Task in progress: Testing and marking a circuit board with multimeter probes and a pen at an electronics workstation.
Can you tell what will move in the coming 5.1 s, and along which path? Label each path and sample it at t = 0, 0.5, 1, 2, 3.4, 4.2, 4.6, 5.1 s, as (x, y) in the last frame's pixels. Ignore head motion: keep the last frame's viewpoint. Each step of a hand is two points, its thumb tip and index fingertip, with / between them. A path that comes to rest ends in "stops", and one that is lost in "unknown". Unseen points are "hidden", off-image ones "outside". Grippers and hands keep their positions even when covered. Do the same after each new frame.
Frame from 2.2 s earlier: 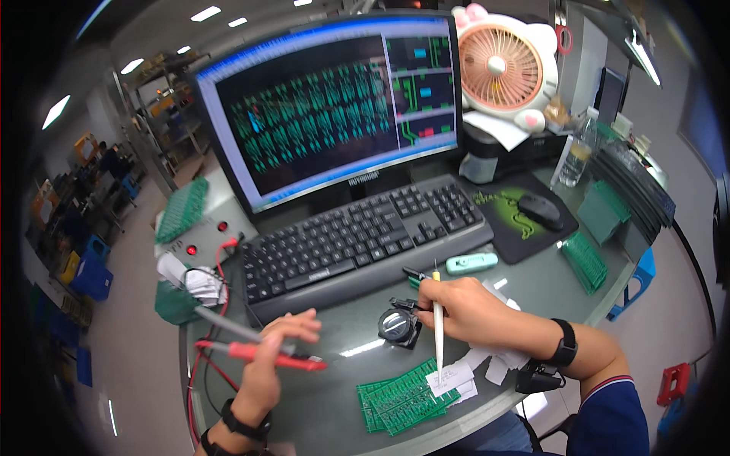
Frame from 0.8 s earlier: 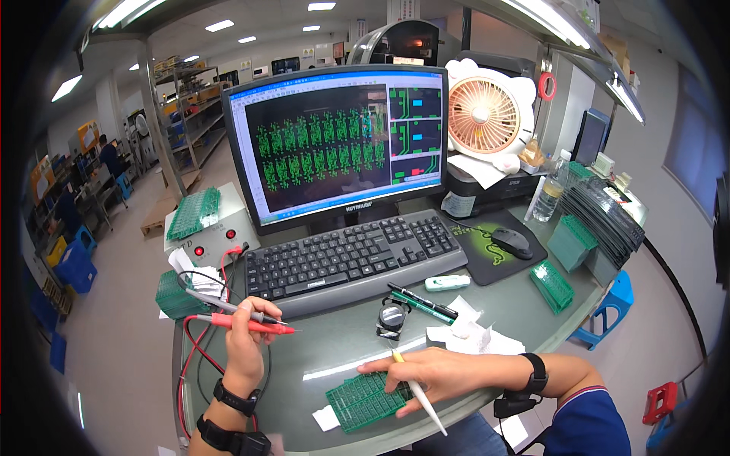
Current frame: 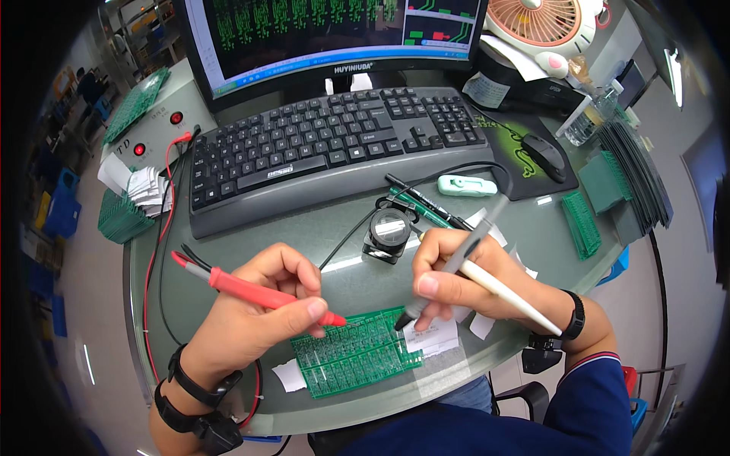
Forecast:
red multimeter probe: (271, 299) (298, 326) (302, 329) (305, 329) (260, 372) (293, 406) stops
grey multimeter probe: (454, 262) (460, 298) (458, 302) (464, 304) (250, 343) (290, 379) stops
white craft knife: (502, 291) (455, 323) (454, 325) (455, 327) (473, 328) (459, 351) (460, 355) (463, 340)
green circuit board panel: (356, 351) (356, 351) (356, 351) (356, 351) (356, 351) (366, 340) stops
left hand: (325, 300)/(313, 285) (350, 333)/(328, 307) (352, 342)/(329, 307) (357, 341)/(331, 307) (307, 382)/(358, 401) (338, 409)/(378, 405) stops
right hand: (413, 302)/(428, 286) (401, 336)/(419, 314) (401, 335)/(418, 316) (401, 337)/(418, 321) (423, 353)/(399, 339) (417, 360)/(409, 347) (422, 361)/(408, 350) (416, 356)/(409, 340)

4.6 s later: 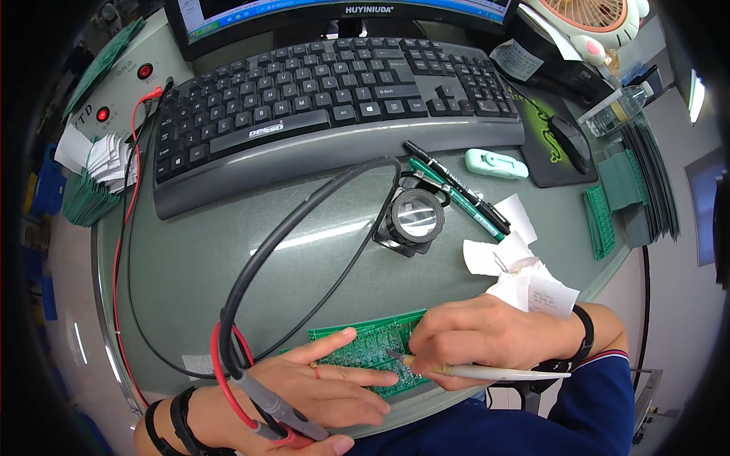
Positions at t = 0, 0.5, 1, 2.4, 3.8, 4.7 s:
white craft knife: (481, 372) (487, 356) (487, 337) (489, 340) (488, 345) (491, 339)
left hand: (346, 443)/(386, 424) (349, 440)/(389, 423) (354, 431)/(388, 423) stops
right hand: (436, 374)/(424, 365) (431, 370)/(425, 355) (426, 361)/(419, 346) (424, 356)/(430, 343) (422, 360)/(427, 346) (427, 355)/(429, 343)

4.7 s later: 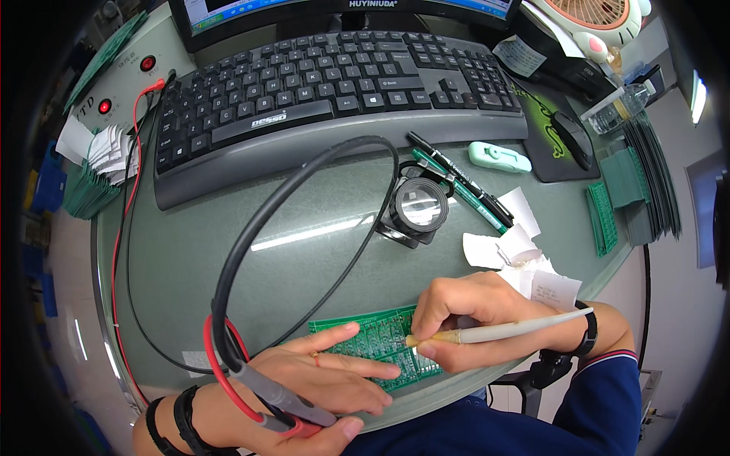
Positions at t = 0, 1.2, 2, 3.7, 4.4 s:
red multimeter probe: (301, 427) (301, 424) (282, 368) (295, 351) (297, 357)
grey multimeter probe: (285, 399) (285, 392) (471, 310) hidden (506, 308)
white craft knife: (495, 332) (482, 326) (532, 347) hidden (494, 334)
left hand: (352, 427)/(385, 419) (352, 425)/(385, 418) (381, 388)/(362, 382) (368, 349)/(332, 309) (362, 354)/(330, 318)
right hand: (429, 348)/(432, 335) (424, 355)/(422, 341) (431, 359)/(441, 322) unknown

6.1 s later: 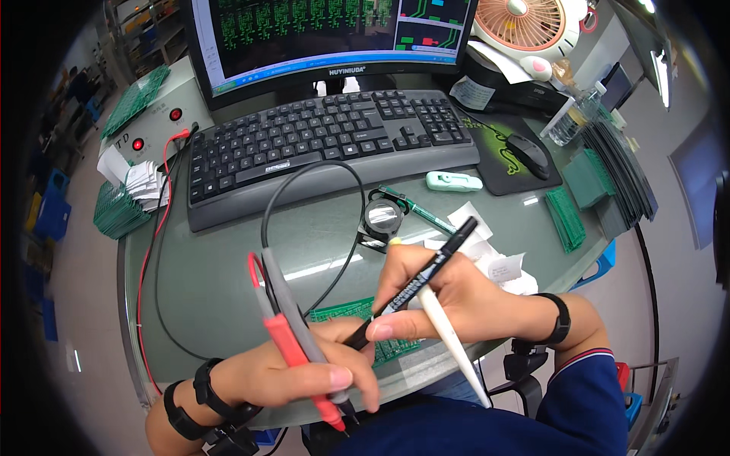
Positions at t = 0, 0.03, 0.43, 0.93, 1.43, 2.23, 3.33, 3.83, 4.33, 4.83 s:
red multimeter probe: (301, 367) (299, 367) (290, 366) (302, 382) (298, 375) (187, 281) (221, 319) (219, 322) (206, 349) (215, 365)
grey multimeter probe: (301, 331) (299, 331) (299, 336) (315, 349) (310, 340) (164, 246) (219, 291) (217, 292) (206, 314) (213, 324)
white craft knife: (443, 325) (439, 325) (449, 317) (440, 320) (442, 315) hidden (378, 335) (380, 335) (409, 290) (362, 341)
black marker pen: (420, 278) (416, 282) (439, 285) (434, 294) (447, 299) (502, 294) (373, 315) (374, 318) (354, 265) (337, 290)
black marker cap: (358, 336) (355, 340) (344, 355) (349, 364) (348, 361) (212, 217) (251, 290) (250, 291) (260, 322) (274, 336)
green circuit board panel: (363, 326) (363, 326) (357, 328) (360, 329) (359, 329) (405, 328) (328, 346) (324, 347) (324, 358) (324, 358)
left hand: (340, 366)/(368, 396) (348, 375)/(364, 407) (328, 374)/(338, 407) (334, 395)/(351, 412) (335, 390)/(354, 408) (171, 221)/(235, 278) (244, 301)/(274, 343) (241, 300)/(270, 342) (226, 352)/(269, 391) (238, 372)/(273, 407)
right hand: (381, 338)/(390, 310) (374, 344)/(382, 315) (393, 317)/(407, 301) (389, 322)/(402, 306) (390, 313)/(394, 298) (463, 400)/(455, 247) (324, 333)/(339, 322) (327, 342)/(337, 325) (330, 274)/(337, 267) (279, 340)/(293, 312)

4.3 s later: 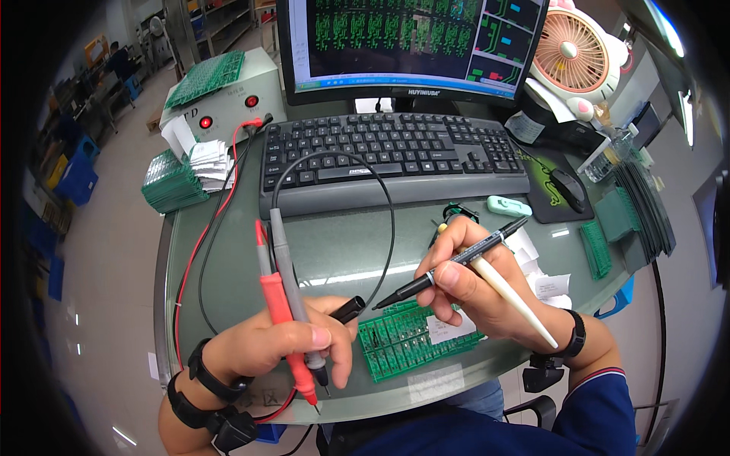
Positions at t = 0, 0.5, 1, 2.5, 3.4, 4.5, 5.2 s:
red multimeter probe: (287, 333) (297, 350) (299, 338) (343, 397) (343, 398) (377, 337) (264, 254)
grey multimeter probe: (295, 296) (304, 307) (310, 302) (351, 375) (351, 374) (351, 298) (235, 230)
white craft knife: (502, 287) (456, 331) (516, 216) (484, 352) (490, 352) (551, 317) (585, 259)
black marker pen: (452, 264) (431, 286) (480, 221) stops
black marker cap: (348, 310) (357, 322) hidden (501, 246) stops
green circuit board panel: (416, 340) (416, 340) (416, 340) (422, 319) (425, 326) (480, 321) (600, 221)
left hand: (325, 336)/(342, 380) (336, 356)/(344, 398) (336, 339)/(343, 384) (392, 402)/(406, 394) (386, 401)/(421, 392) (387, 315)/(453, 318) (249, 205)/(287, 223)
right hand: (440, 268)/(436, 264) (377, 327)/(391, 302) (493, 204)/(515, 197) (437, 356)/(442, 339) (441, 349)/(451, 336) (521, 330)/(529, 307) (549, 280)/(569, 252)

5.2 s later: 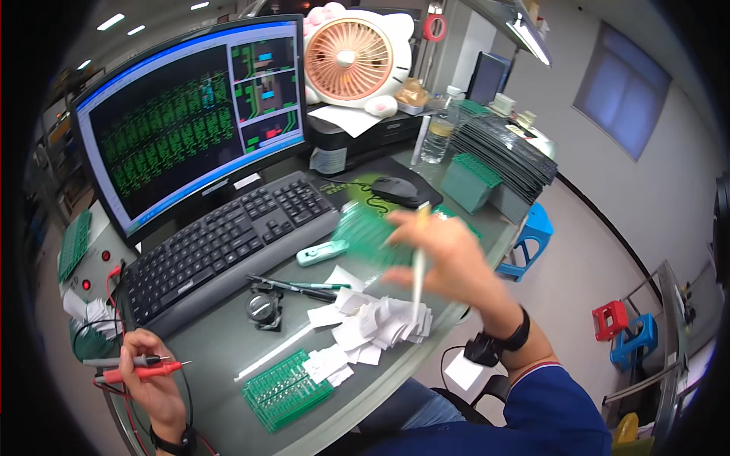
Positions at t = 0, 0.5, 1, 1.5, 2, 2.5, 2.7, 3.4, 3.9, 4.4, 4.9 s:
red multimeter probe: (146, 372) (228, 368) (261, 387) (226, 388) (258, 391) (258, 392) (259, 394) (262, 391) (255, 391) (255, 397) (231, 380)
grey multimeter probe: (123, 361) (208, 355) (238, 371) (216, 357) (234, 373) (237, 373) (239, 373) (244, 372) (233, 369) (234, 376) (202, 357)
white craft knife: (420, 262) (425, 233) (377, 221) (323, 384) (359, 186) (324, 189) (332, 178) (341, 192) (364, 198) (368, 202) (365, 205)
left hand: (123, 342)/(150, 345) (253, 355)/(254, 344) (288, 383)/(284, 375) (252, 393)/(254, 397) (286, 395)/(287, 389) (289, 393)/(289, 388) (290, 393)/(291, 388) (293, 394)/(295, 386) (289, 392)/(287, 383) (289, 397)/(286, 388) (262, 374)/(257, 369)
right hand: (387, 302)/(395, 266) (393, 240)/(397, 207) (329, 214)/(324, 221) (330, 411)/(306, 379) (325, 177)/(327, 182) (306, 186)/(309, 183) (314, 173)/(318, 172) (322, 182)/(326, 181) (344, 187)/(342, 182) (346, 191)/(344, 187) (342, 201)/(342, 197)

